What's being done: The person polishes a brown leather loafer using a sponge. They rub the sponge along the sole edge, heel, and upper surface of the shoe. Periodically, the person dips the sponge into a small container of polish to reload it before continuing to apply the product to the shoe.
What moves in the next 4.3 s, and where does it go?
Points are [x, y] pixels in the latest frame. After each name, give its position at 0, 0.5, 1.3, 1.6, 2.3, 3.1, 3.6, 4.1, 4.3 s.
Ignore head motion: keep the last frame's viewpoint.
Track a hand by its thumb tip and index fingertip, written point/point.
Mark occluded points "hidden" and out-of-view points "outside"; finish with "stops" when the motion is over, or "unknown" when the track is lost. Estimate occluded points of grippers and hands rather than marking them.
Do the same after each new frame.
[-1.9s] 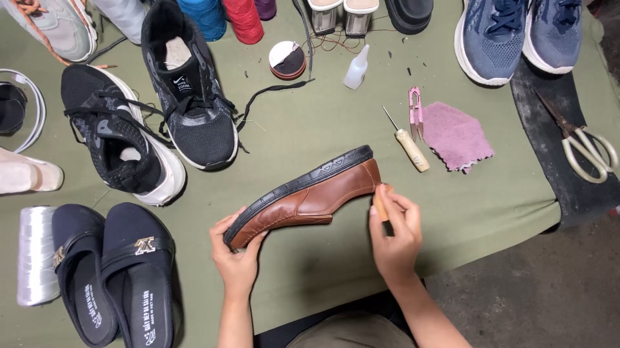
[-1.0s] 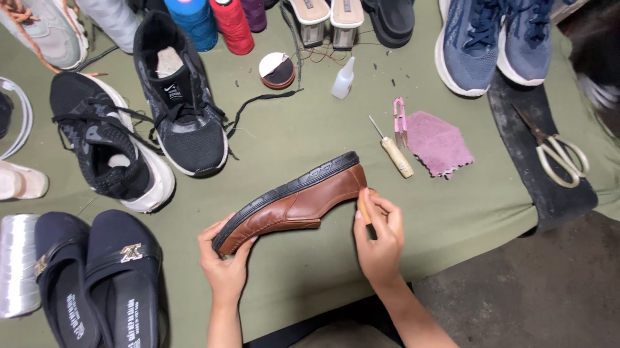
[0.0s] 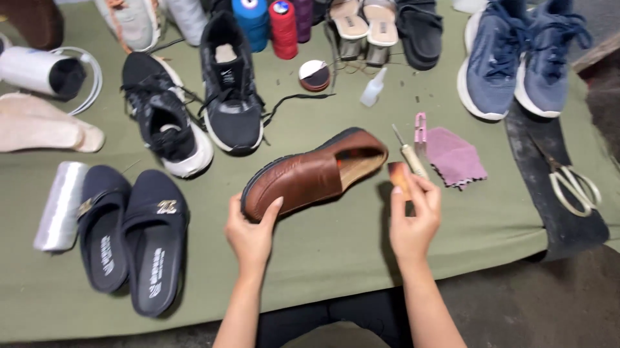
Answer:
left hand: [280, 202]/[254, 194] [272, 210]/[259, 202] [280, 231]/[263, 210] [278, 232]/[266, 208] [283, 232]/[270, 207] stops
right hand: [399, 189]/[405, 171] [362, 211]/[364, 190] [361, 247]/[362, 229] [340, 247]/[337, 230] [316, 217]/[306, 205] [414, 187]/[418, 168] [374, 200]/[374, 188] [414, 188]/[414, 174] [397, 195]/[400, 178]

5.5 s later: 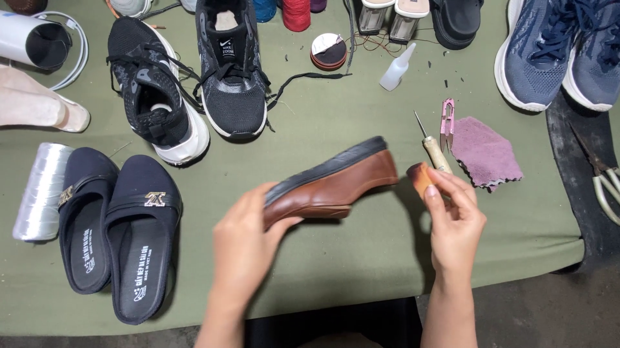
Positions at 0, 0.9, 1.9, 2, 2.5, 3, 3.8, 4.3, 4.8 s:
left hand: [299, 220]/[274, 186] [292, 239]/[262, 190] [294, 243]/[263, 196] [295, 245]/[264, 197] [294, 245]/[263, 198] [296, 245]/[264, 197] [295, 249]/[264, 195] [281, 261]/[263, 196] [281, 253]/[262, 195]
right hand: [431, 188]/[433, 172] [351, 183]/[352, 162] [341, 204]/[344, 185] [328, 223]/[327, 205] [349, 203]/[348, 186] [316, 243]/[312, 230] [348, 219]/[336, 209] [344, 235]/[329, 227] [348, 194]/[347, 178]

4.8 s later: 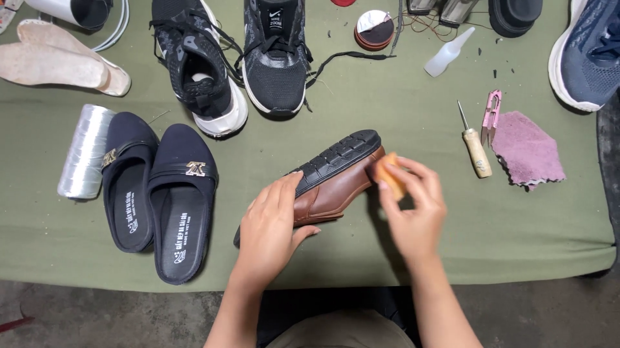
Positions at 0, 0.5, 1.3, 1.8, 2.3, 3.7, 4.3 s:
right hand: [385, 183]/[387, 166] [399, 162]/[402, 151] [399, 190]/[393, 177] [393, 188]/[385, 175] [393, 193]/[385, 178] [395, 205]/[393, 190] [392, 191]/[392, 172]

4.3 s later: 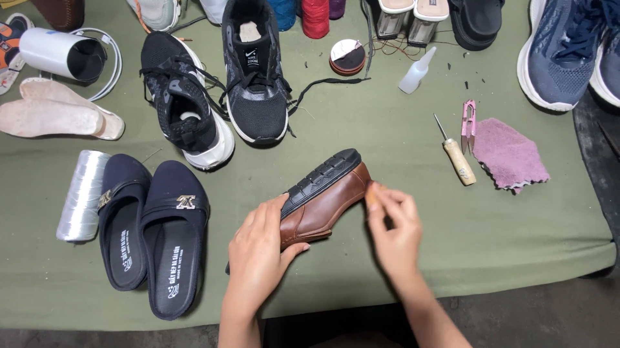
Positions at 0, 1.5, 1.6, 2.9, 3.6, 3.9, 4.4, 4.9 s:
left hand: [307, 245]/[286, 199] [334, 231]/[304, 168] [335, 229]/[311, 162] [341, 196]/[301, 129] [359, 199]/[322, 136] [360, 189]/[322, 127] [365, 172]/[323, 115] [259, 155]/[201, 126]
right hand: [376, 205]/[375, 186] [423, 216]/[424, 198] [424, 219]/[423, 200] [468, 211]/[469, 179] [465, 175]/[458, 150] [426, 172]/[428, 147] [445, 134]/[424, 126] [382, 79]/[380, 67]

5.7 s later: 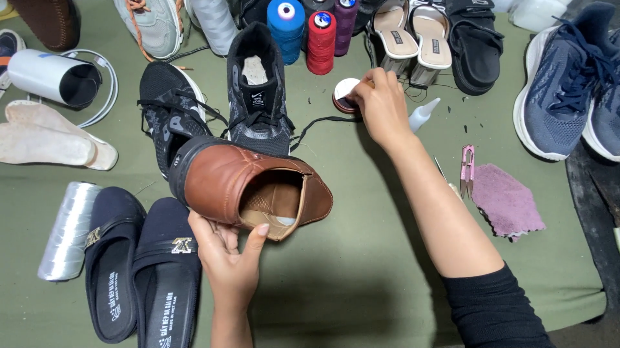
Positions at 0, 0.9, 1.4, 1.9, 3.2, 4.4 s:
left hand: [262, 226]/[213, 195] [321, 233]/[261, 185] [415, 243]/[392, 190] [428, 241]/[415, 190] [427, 232]/[420, 165] [428, 228]/[407, 167]
right hand: [355, 95]/[355, 95] [440, 135]/[421, 119] [565, 284]/[577, 256] [525, 258]/[533, 240] [503, 234]/[512, 214] [527, 220]/[533, 197]

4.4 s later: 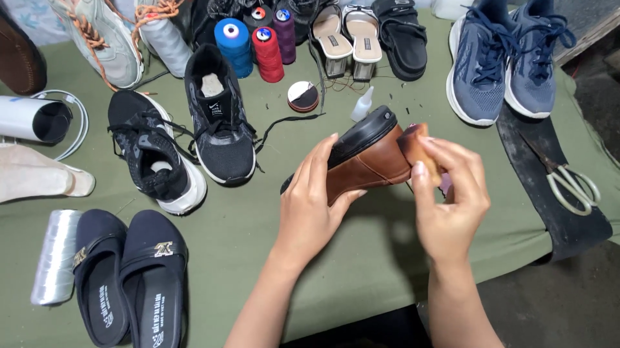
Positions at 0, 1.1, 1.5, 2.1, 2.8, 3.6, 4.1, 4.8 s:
left hand: [362, 190]/[333, 140] [356, 197]/[328, 148] [352, 195]/[322, 147] [353, 199]/[323, 150] [349, 202]/[320, 152] [339, 199]/[310, 150] stops
right hand: [422, 162]/[423, 144] [407, 191]/[394, 174] [413, 177]/[403, 163] [400, 179]/[400, 170] [393, 169]/[398, 170] [378, 181]/[366, 176] [388, 176]/[388, 161] [383, 187]/[372, 161]

